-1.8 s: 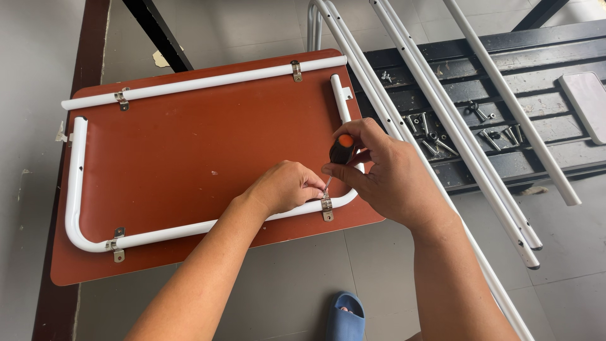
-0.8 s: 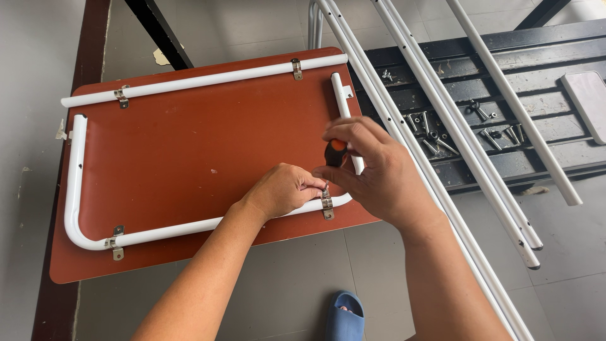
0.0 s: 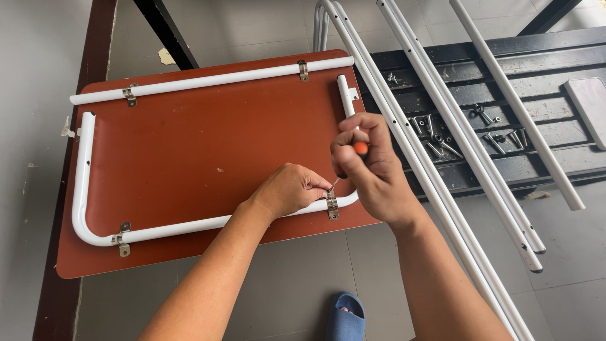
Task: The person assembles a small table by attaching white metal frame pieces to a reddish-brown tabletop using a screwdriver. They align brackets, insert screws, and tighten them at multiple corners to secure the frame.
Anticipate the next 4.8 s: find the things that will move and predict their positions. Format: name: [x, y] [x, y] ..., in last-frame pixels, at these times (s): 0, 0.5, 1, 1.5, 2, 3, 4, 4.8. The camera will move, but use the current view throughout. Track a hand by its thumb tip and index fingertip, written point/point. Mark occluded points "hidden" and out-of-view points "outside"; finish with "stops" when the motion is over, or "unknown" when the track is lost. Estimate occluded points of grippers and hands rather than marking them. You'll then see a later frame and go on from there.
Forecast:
black and orange screwdriver: [349, 163] [344, 164] [343, 164] [339, 164] [336, 173] [341, 164] [359, 185] [357, 198]
left hand: [326, 193]/[330, 191] [325, 195]/[327, 192] [326, 195]/[329, 191] [323, 194]/[328, 190] [323, 196]/[327, 194] [312, 178]/[309, 169] [322, 172]/[326, 195] [333, 209]/[326, 212]
right hand: [337, 150]/[338, 134] [343, 152]/[333, 142] [351, 148]/[331, 140] [337, 157]/[326, 144] [339, 157]/[325, 150] [341, 165]/[335, 143] [334, 197]/[335, 187] [345, 214]/[348, 209]

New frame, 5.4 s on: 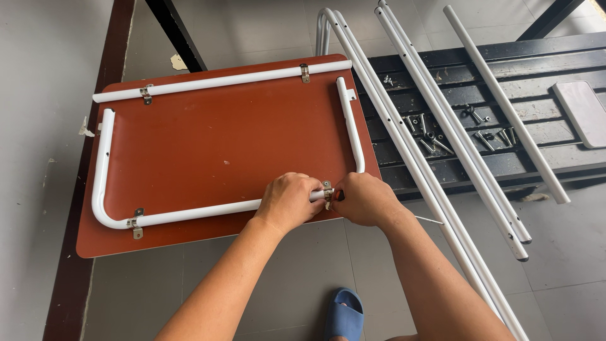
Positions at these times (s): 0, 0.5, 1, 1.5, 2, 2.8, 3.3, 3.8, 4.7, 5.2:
black and orange screwdriver: [348, 197] [346, 191] [343, 182] [338, 171] [345, 175] [339, 173] [341, 171] [345, 180] [337, 193] [338, 183]
left hand: [323, 200]/[319, 193] [321, 195]/[319, 187] [322, 203]/[328, 196] [327, 208]/[323, 210] [329, 204]/[323, 206] [330, 203]/[325, 205] [328, 204]/[325, 203] [329, 205]/[318, 207] [333, 210]/[323, 209] [332, 207]/[325, 207]
right hand: [333, 204]/[343, 209] [333, 200]/[347, 209] [331, 199]/[346, 207] [337, 175]/[325, 156] [338, 185]/[331, 169] [336, 166]/[324, 159] [327, 179]/[324, 165] [318, 187]/[336, 172] [339, 194]/[330, 187] [343, 183]/[327, 174]

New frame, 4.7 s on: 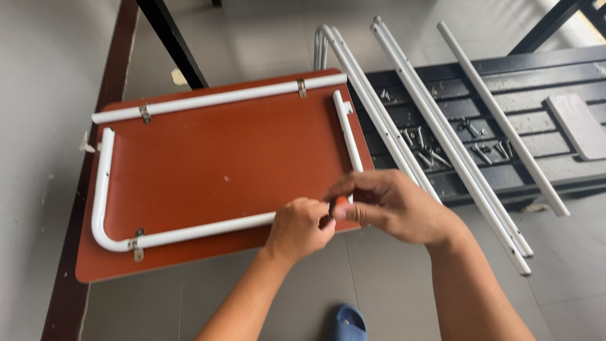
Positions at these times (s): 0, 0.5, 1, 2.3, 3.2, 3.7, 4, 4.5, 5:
black and orange screwdriver: [338, 207] [338, 197] [343, 205] [311, 171] [170, 190] [188, 193] [198, 194] [216, 197] [208, 224]
left hand: [334, 221]/[324, 221] [333, 219]/[326, 219] [333, 218]/[324, 224] [252, 256]/[246, 215] [165, 205]/[181, 206] [197, 266]/[198, 212] [201, 242]/[190, 203] [172, 207]/[181, 201] [157, 205]/[170, 188]
right hand: [339, 207]/[331, 200] [344, 196]/[328, 187] [345, 214]/[329, 202] [317, 171]/[319, 149] [193, 167]/[178, 167] [302, 258]/[292, 206] [295, 251]/[292, 206] [198, 182]/[199, 158] [160, 216]/[165, 211]

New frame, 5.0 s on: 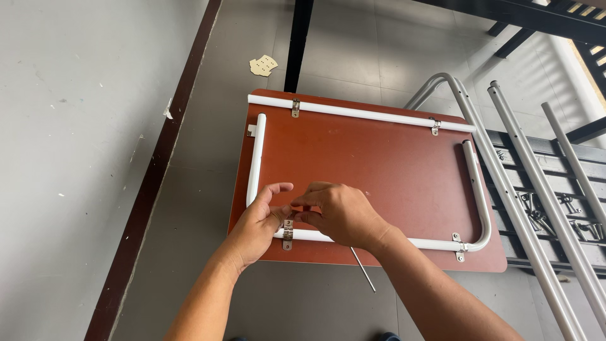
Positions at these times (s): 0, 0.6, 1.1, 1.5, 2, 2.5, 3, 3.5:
black and orange screwdriver: [347, 239] [346, 241] [342, 241] [344, 242] [342, 232] [332, 230] [326, 200] [297, 201]
left hand: [287, 204]/[293, 188] [289, 249]/[284, 221] [289, 243]/[285, 225] [286, 243]/[284, 230] [284, 245]/[285, 229] [287, 245]/[282, 229] [278, 218]/[283, 214] [285, 218]/[286, 220]
right hand: [296, 218]/[296, 212] [303, 219]/[309, 222] [300, 223]/[300, 222] [299, 223]/[301, 219] [293, 220]/[298, 222] [293, 223]/[298, 222] [325, 184]/[318, 180] [292, 202]/[294, 191]

